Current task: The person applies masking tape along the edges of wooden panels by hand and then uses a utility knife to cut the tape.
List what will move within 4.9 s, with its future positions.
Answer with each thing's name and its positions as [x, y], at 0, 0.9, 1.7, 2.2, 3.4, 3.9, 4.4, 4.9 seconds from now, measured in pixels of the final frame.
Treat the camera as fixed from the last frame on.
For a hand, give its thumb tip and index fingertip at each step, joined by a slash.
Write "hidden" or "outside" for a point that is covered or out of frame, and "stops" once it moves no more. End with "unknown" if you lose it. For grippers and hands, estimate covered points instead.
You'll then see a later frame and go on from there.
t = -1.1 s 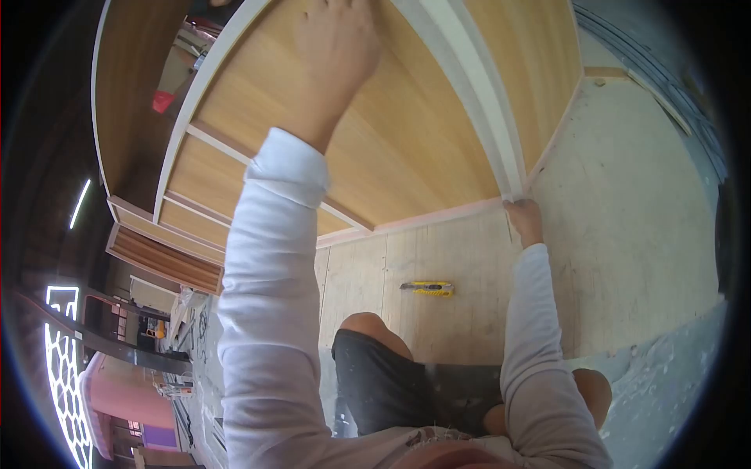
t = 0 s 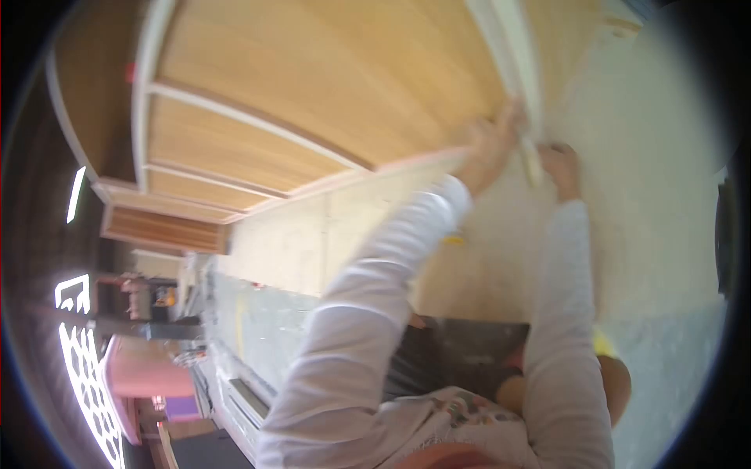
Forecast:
yellow utility knife: [453, 239] [453, 239] [453, 239] [426, 231] [516, 170] [516, 167] [517, 165] [499, 157]
left hand: [502, 130]/[515, 110] [508, 150]/[523, 134] [518, 138]/[512, 138] [541, 255]/[535, 236] [525, 146]/[530, 149] [520, 150]/[532, 148] [523, 150]/[532, 149] [506, 150]/[515, 144]
right hand: [535, 142]/[542, 147] [519, 151]/[528, 162] [526, 148]/[540, 146] [437, 236]/[434, 220] [515, 148]/[507, 158] [512, 143]/[507, 153] [515, 142]/[511, 153] [508, 139]/[502, 145]

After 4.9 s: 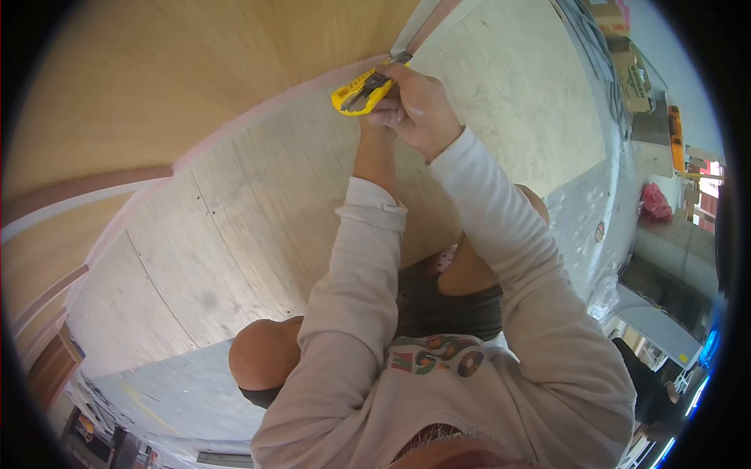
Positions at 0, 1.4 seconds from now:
yellow utility knife: [367, 88] [311, 156]
left hand: [358, 73]/[373, 64] [367, 84]/[366, 84]
right hand: [389, 63]/[372, 71] [312, 153]/[318, 140]

